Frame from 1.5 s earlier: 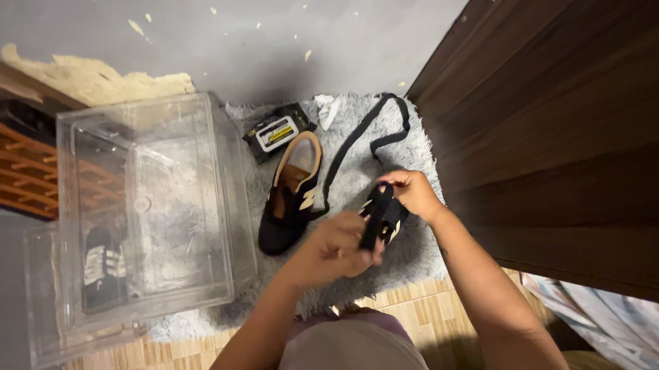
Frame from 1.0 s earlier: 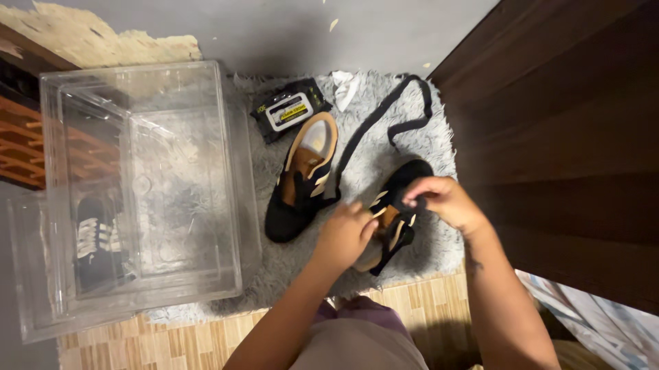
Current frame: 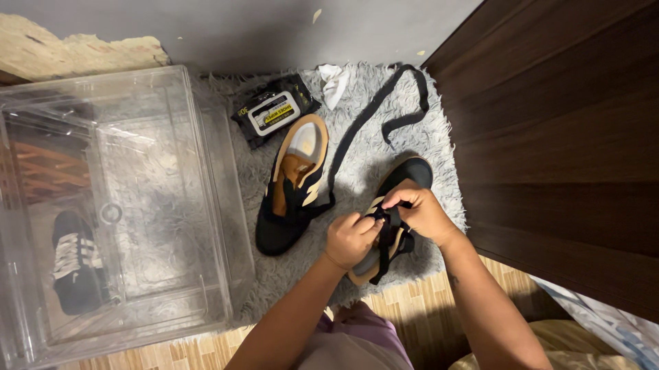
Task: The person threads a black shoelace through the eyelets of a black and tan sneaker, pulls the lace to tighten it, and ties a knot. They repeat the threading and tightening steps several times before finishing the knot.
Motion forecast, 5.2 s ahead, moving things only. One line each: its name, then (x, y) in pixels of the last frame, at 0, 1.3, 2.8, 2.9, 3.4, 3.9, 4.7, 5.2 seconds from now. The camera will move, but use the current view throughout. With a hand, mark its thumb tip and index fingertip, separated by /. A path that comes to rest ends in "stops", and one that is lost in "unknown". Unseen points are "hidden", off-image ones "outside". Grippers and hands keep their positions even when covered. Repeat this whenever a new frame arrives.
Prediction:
black shoelace: (387, 228) (384, 230) (377, 223) (376, 223) (374, 221) (385, 228) (381, 229) (385, 236)
left hand: (376, 226)/(381, 222) (371, 217)/(370, 215) (364, 206)/(362, 203) (364, 206)/(362, 203) (362, 207)/(361, 202) (371, 222)/(370, 215) (369, 223)/(367, 217) (377, 224)/(381, 198)
right hand: (396, 211)/(386, 206) (375, 211)/(376, 207) (378, 200)/(367, 194) (379, 201)/(364, 196) (370, 204)/(356, 196) (373, 212)/(360, 202) (376, 217)/(363, 201) (411, 253)/(420, 243)

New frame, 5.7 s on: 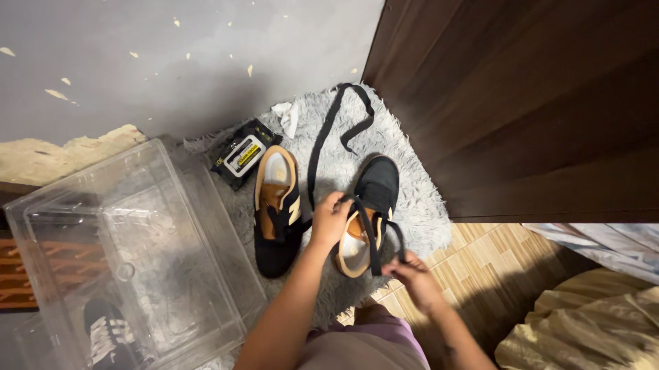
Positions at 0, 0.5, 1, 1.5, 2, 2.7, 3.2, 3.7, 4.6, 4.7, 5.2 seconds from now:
black shoelace: (371, 231) (340, 172) (339, 180) (349, 181) (374, 227) (430, 243) (365, 206) (365, 206) (369, 243) (370, 243) (373, 249)
left hand: (350, 201)/(349, 199) (340, 192)/(339, 196) (346, 202)/(345, 210) (356, 215)/(348, 217) (352, 212)/(344, 217) (355, 214)/(347, 204) (353, 216)/(350, 203) (352, 219)/(350, 208) (346, 219)/(349, 205) (346, 221)/(350, 205) (352, 217)/(359, 198)
right hand: (393, 263)/(392, 262) (423, 144)/(418, 123) (359, 222)/(363, 213) (360, 219)/(361, 215) (430, 282)/(430, 277) (529, 292)/(521, 291) (363, 221)/(369, 213) (366, 230)/(367, 227) (384, 272)/(386, 272) (384, 273)/(387, 274) (377, 282)/(387, 280)

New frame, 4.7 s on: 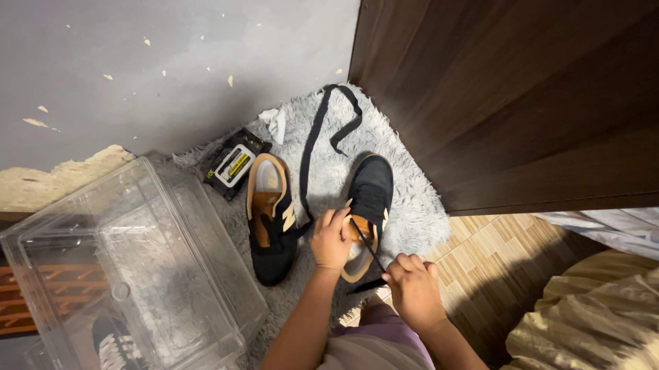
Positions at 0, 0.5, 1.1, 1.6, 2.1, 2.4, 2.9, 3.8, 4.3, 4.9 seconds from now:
black and tan sneaker: (367, 216) (368, 217) (364, 216) (363, 219) (365, 217) (363, 216) (363, 218) (360, 222) (362, 237) (362, 237)
black shoelace: (369, 247) (372, 252) (368, 217) (366, 216) (372, 216) (371, 215) (364, 214) (386, 238) (415, 242) (482, 211)
left hand: (344, 225)/(346, 209) (350, 221)/(355, 202) (344, 222)/(345, 200) (344, 227)/(341, 203) (358, 241)/(360, 199) (348, 227)/(350, 200) (350, 229)/(345, 203) (351, 242)/(347, 214) (407, 246)/(408, 231) (457, 224)/(452, 222)
right hand: (385, 276)/(388, 276) (378, 286)/(389, 283) (377, 230)/(388, 224) (384, 236)/(393, 229) (365, 257)/(390, 225) (370, 254)/(388, 226) (374, 238)/(383, 215) (390, 253)/(396, 253) (419, 254)/(427, 243) (515, 218)/(516, 209)

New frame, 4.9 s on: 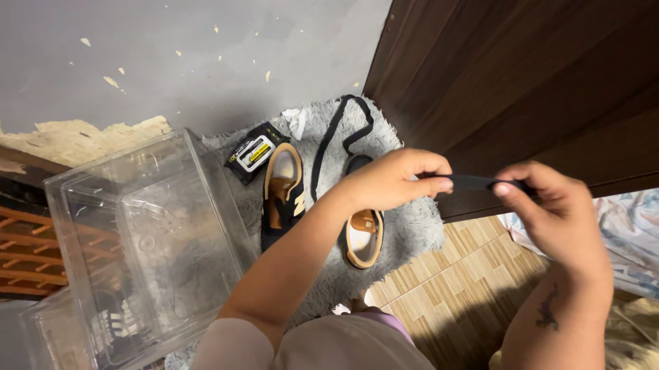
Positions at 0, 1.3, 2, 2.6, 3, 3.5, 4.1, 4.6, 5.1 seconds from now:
black and tan sneaker: (362, 214) (366, 209) (375, 209) (373, 205) stops
black shoelace: (472, 182) (370, 212) (372, 210) (371, 210) (365, 209) stops
left hand: (449, 188)/(445, 190) (355, 219)/(352, 215) (354, 222)/(354, 218) (353, 218)/(353, 213) (350, 217)/(353, 211) (351, 217)/(353, 211) (349, 215)/(349, 209) (354, 220)/(351, 214) (354, 219)/(352, 211)
right hand: (499, 191)/(500, 184) (373, 221)/(371, 219) (367, 221)/(370, 219) (363, 221)/(367, 218) (360, 215)/(362, 212) (359, 217)/(361, 219) (356, 212)/(360, 217) (360, 224)/(363, 219) (362, 218)/(361, 214)

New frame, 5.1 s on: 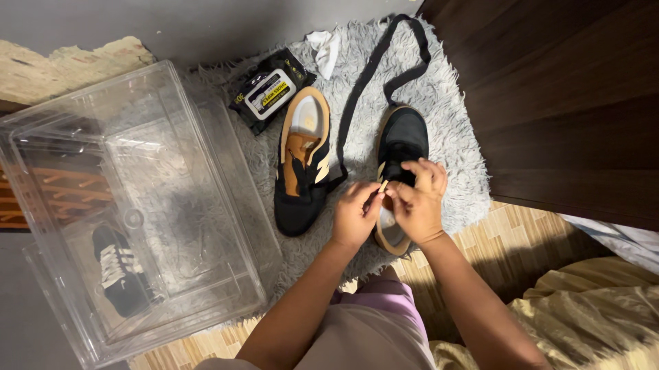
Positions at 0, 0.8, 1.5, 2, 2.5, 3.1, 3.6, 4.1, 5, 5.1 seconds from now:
black and tan sneaker: (401, 177) (402, 175) (403, 177) (402, 179) (396, 182) (400, 170) (410, 165) (408, 165) (412, 173) (419, 175)
black shoelace: (395, 179) (397, 177) (376, 189) (365, 185) (398, 198) (371, 189) (334, 209) (402, 188) (444, 253) (456, 259)
left hand: (382, 194)/(380, 184) (375, 194)/(382, 183) (365, 187)/(367, 187) (341, 178)/(336, 172) (376, 190)/(368, 190) (313, 186)/(326, 187) (159, 244)/(197, 250) (313, 164)/(316, 156) (398, 188)/(431, 158) (405, 187)/(432, 158)
right hand: (391, 193)/(391, 188) (383, 192)/(387, 187) (371, 196)/(376, 184) (377, 201)/(389, 178) (387, 219)/(422, 214) (430, 199)/(441, 199) (442, 190)/(452, 191) (395, 204)/(413, 174) (483, 322)/(467, 323) (513, 342)/(490, 339)

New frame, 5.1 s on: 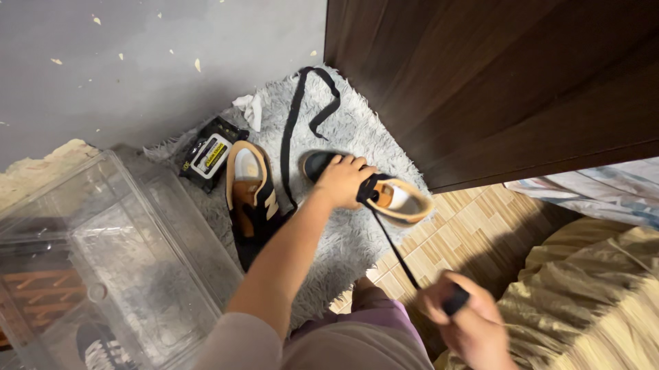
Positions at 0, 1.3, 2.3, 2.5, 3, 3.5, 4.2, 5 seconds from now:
black and tan sneaker: (367, 188) (359, 208) (354, 192) (352, 179) (355, 178) (355, 178) (348, 179) (345, 178)
black shoelace: (392, 247) (362, 189) (444, 145) (456, 163) (439, 246) (367, 203) (349, 156) (338, 141)
left hand: (357, 202)/(373, 170) (380, 253)/(337, 224) (338, 170)/(338, 175) (344, 174)/(333, 174) (344, 168)/(349, 158) (343, 162)/(342, 153) (334, 143)/(333, 134) (332, 126)/(337, 135)
right hand: (455, 307)/(440, 311) (363, 186)/(353, 187) (580, 153)/(540, 159) (557, 186)/(542, 187) (540, 315)/(523, 311) (406, 232)/(405, 231) (361, 156)/(358, 148) (341, 158)/(341, 152)

